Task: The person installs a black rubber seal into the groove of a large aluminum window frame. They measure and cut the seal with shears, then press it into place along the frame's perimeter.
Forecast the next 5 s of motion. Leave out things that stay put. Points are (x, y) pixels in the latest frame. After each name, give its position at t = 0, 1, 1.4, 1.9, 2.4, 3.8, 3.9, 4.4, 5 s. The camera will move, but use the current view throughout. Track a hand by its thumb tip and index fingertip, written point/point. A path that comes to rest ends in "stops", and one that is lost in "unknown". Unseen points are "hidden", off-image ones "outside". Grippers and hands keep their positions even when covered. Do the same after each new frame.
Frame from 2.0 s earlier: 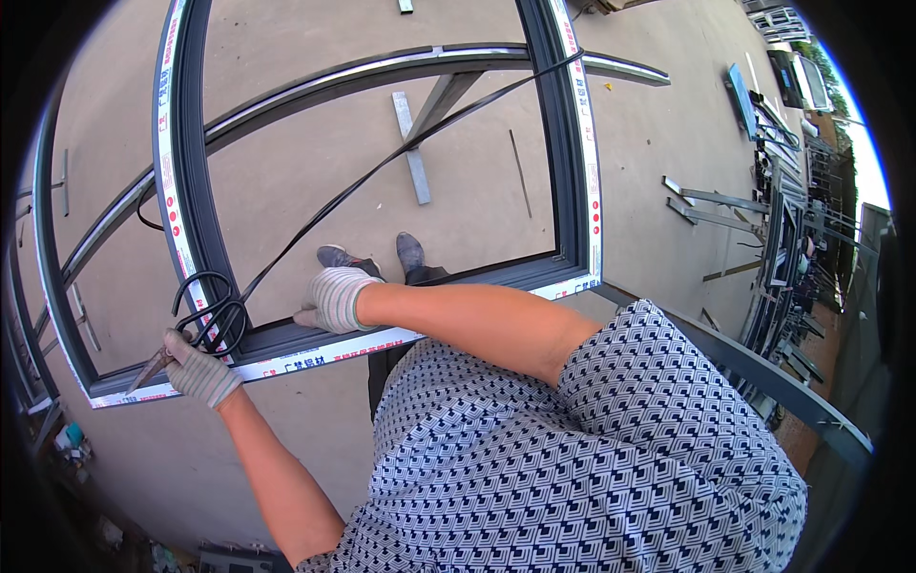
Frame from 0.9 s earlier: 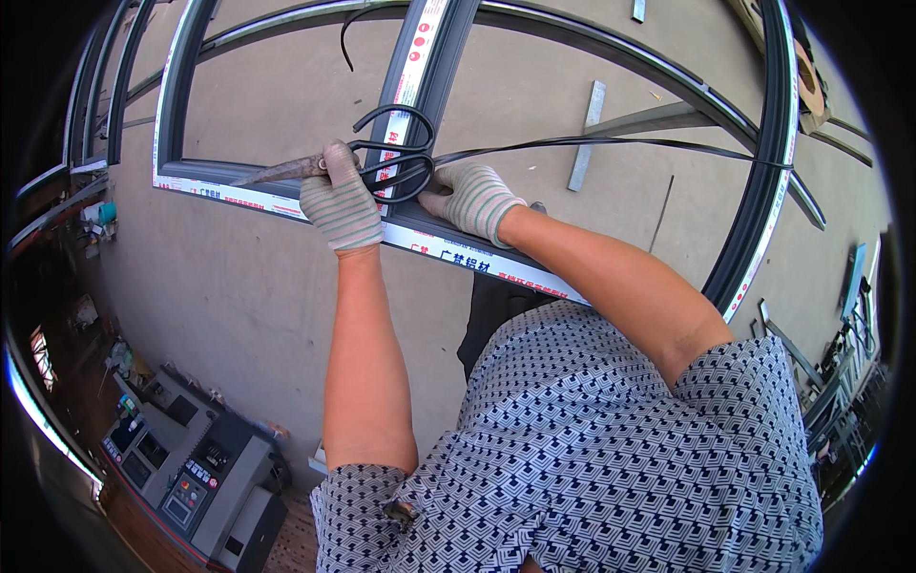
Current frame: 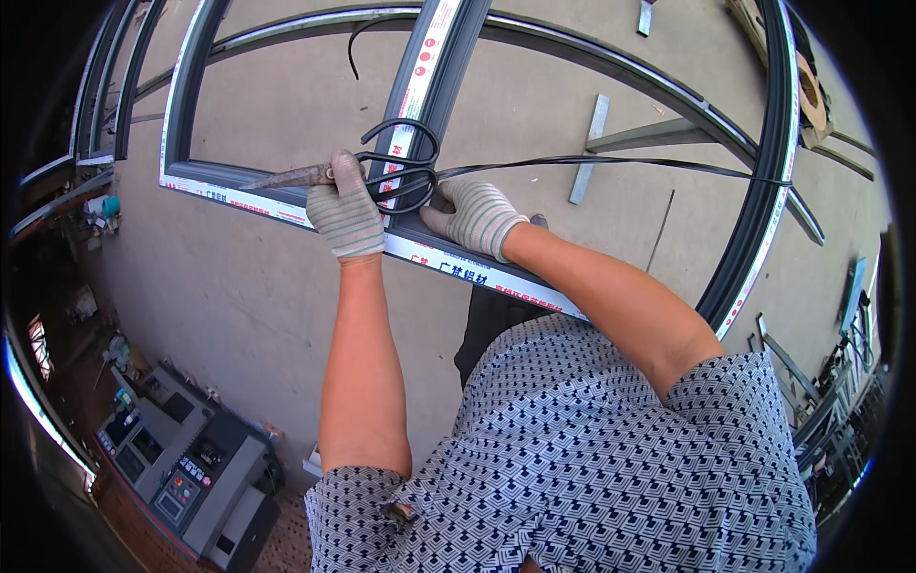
large metal shears with black loop handles: (343, 172) (362, 166) (418, 178) (535, 182) (661, 250) (788, 374) (791, 361) (815, 281) (855, 246)
long black rubber seal strip: (522, 162) (600, 164) (648, 190) (663, 204) (606, 256) (782, 366) (783, 354) (818, 281) (855, 252)
left hand: (342, 149)/(359, 171) (363, 147)/(381, 172) (435, 167)/(441, 177) (510, 137)/(538, 161) (612, 258)/(607, 230) (796, 366)/(785, 363) (794, 357)/(785, 352) (820, 301)/(824, 297) (864, 262)/(859, 255)
right hand: (429, 211)/(439, 209) (430, 205)/(424, 171) (462, 219)/(469, 187) (531, 218)/(544, 194) (621, 271)/(627, 267) (776, 375)/(775, 371) (779, 364)/(776, 358) (807, 293)/(805, 285) (850, 256)/(850, 248)

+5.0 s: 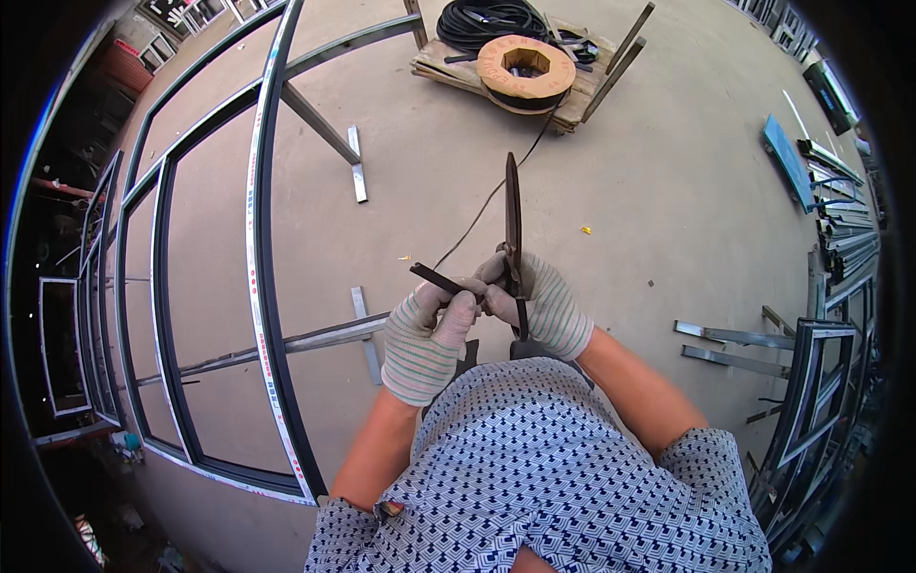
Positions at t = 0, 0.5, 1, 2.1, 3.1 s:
large metal shears with black loop handles: (514, 251) (495, 204) (659, 123) outside outside
long black rubber seal strip: (465, 294) (435, 176) (458, 123) outside outside
left hand: (473, 298)/(474, 289) (329, 117)/(356, 106) (177, 216)/(181, 208) (292, 19)/(302, 24) outside
right hand: (491, 296)/(486, 280) (503, 219)/(506, 208) (653, 133)/(655, 129) outside outside

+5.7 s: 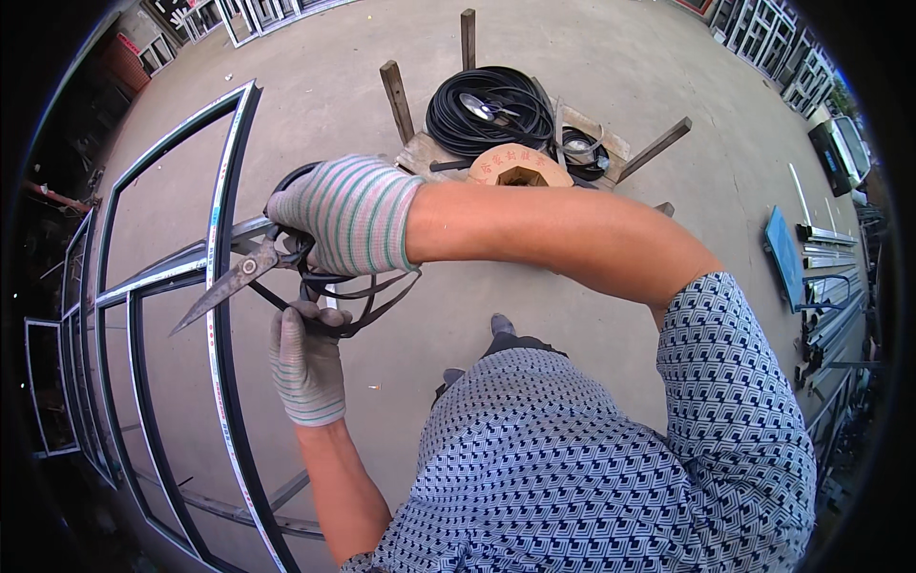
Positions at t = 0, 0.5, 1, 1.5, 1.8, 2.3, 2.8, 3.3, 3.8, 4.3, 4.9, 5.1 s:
large metal shears with black loop handles: (262, 261) (514, 180) (624, 253) (671, 157) (669, 99) (628, 54) (639, 78) (662, 183) (608, 205) (583, 191) (563, 172) (567, 164)
long black rubber seal strip: (358, 318) (400, 284) (477, 290) (475, 227) (477, 179) (435, 171) (418, 189) (469, 254) (495, 254) (471, 252) (464, 297) (464, 295)
left hand: (287, 316)/(310, 313) (302, 355)/(320, 364) (400, 317)/(410, 330) (210, 344)/(230, 347) (176, 364)/(197, 364) (193, 367)/(216, 365) (219, 340)/(239, 349) (357, 300)/(366, 312) (384, 317)/(390, 329) (415, 327)/(418, 337) (438, 319)/(441, 330) (438, 319)/(442, 329)
right hand: (321, 237)/(311, 222) (525, 198)/(533, 191) (622, 266)/(627, 263) (657, 161)/(661, 165) (650, 101)/(652, 109) (610, 49)/(609, 55) (621, 80)/(621, 85) (653, 198)/(656, 201) (603, 219)/(607, 219) (579, 193)/(587, 204) (559, 174)/(566, 182) (562, 163)/(569, 171)

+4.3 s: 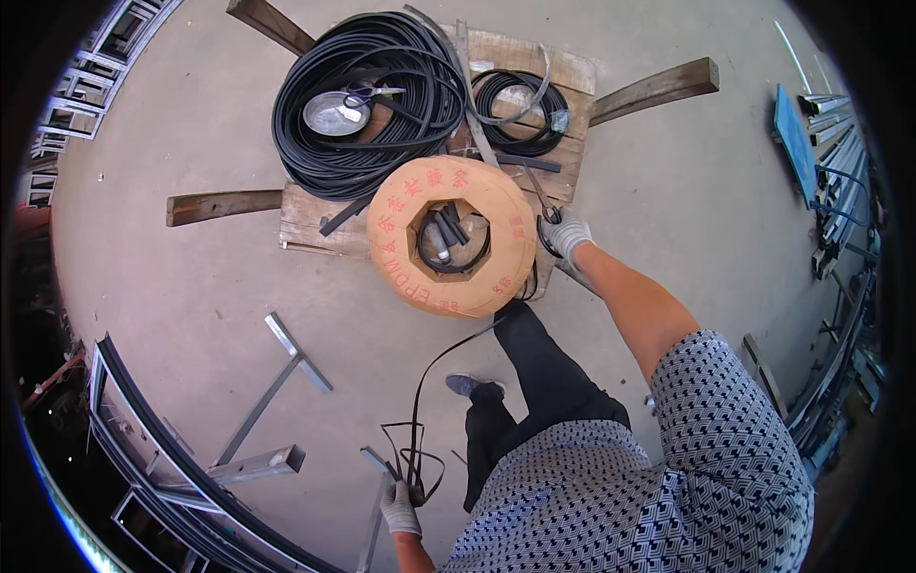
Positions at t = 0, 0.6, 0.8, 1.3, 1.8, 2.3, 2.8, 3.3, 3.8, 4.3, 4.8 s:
large metal shears with black loop handles: (545, 208) (508, 146) (511, 139) (502, 96) (407, 452) (440, 477) (553, 262) (523, 52) (258, 358) hidden (254, 441)
long black rubber seal strip: (419, 401) (435, 394) (434, 391) (447, 398) (429, 409) (408, 538) outside (386, 546) outside outside (388, 565)
left hand: (399, 482)/(406, 486) (416, 461)/(423, 469) (417, 460)/(424, 467) (430, 456)/(438, 466) (403, 504)/(413, 509) outside outside outside outside outside outside
right hand: (540, 219)/(554, 223) (504, 155)/(517, 158) (503, 142)/(517, 145) (502, 112)/(514, 107) (421, 462)/(422, 444) (458, 482)/(450, 465) (567, 292)/(579, 258) (513, 86)/(540, 73) unknown

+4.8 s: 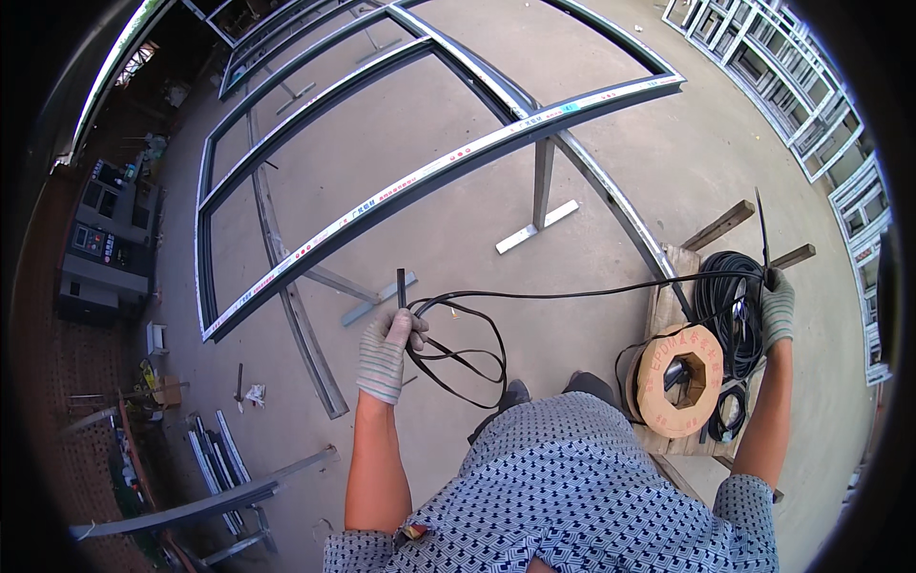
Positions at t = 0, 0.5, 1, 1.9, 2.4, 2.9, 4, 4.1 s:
large metal shears with black loop handles: (767, 264) (710, 266) (652, 259) (650, 280) (620, 250) (492, 154) (459, 147) (461, 144)
long black rubber seal strip: (494, 295) (491, 259) (443, 209) (399, 220) (419, 230) (441, 156) (426, 151) (428, 148)
left hand: (405, 310)/(415, 324) (419, 249)/(437, 267) (341, 206)/(369, 216) (268, 199)/(293, 209) (330, 166)/(351, 181) (424, 135)/(434, 152) (412, 127)/(426, 136) (414, 124)/(428, 134)
right hand: (754, 281)/(760, 270) (697, 288)/(702, 280) (641, 279)/(646, 276) (630, 291)/(636, 295) (609, 268)/(617, 258) (476, 166)/(479, 164) (447, 160)/(454, 158) (450, 155)/(458, 155)

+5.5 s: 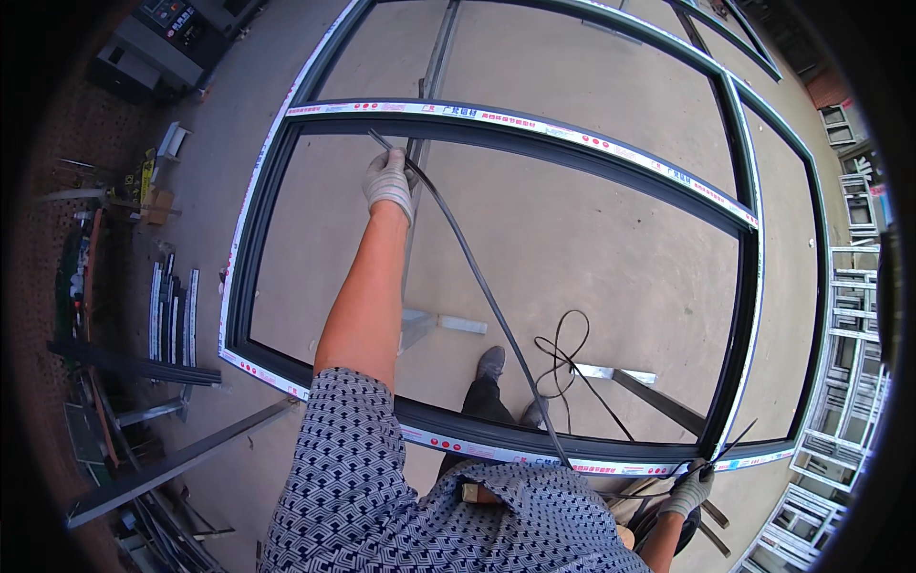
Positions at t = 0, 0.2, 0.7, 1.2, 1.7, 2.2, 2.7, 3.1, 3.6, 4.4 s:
long black rubber seal strip: (494, 305) (478, 292) (498, 236) (488, 242) (477, 244) (478, 243) (473, 232) (469, 229) (471, 229) (470, 238)
left hand: (397, 150)/(401, 152) (367, 145)/(370, 147) (346, 132)/(349, 134) (342, 133)/(345, 135) (343, 132)/(347, 134) (340, 129)/(350, 137) (331, 129)/(345, 138) (324, 130)/(339, 135) (315, 130)/(332, 133) (321, 132)/(341, 137)

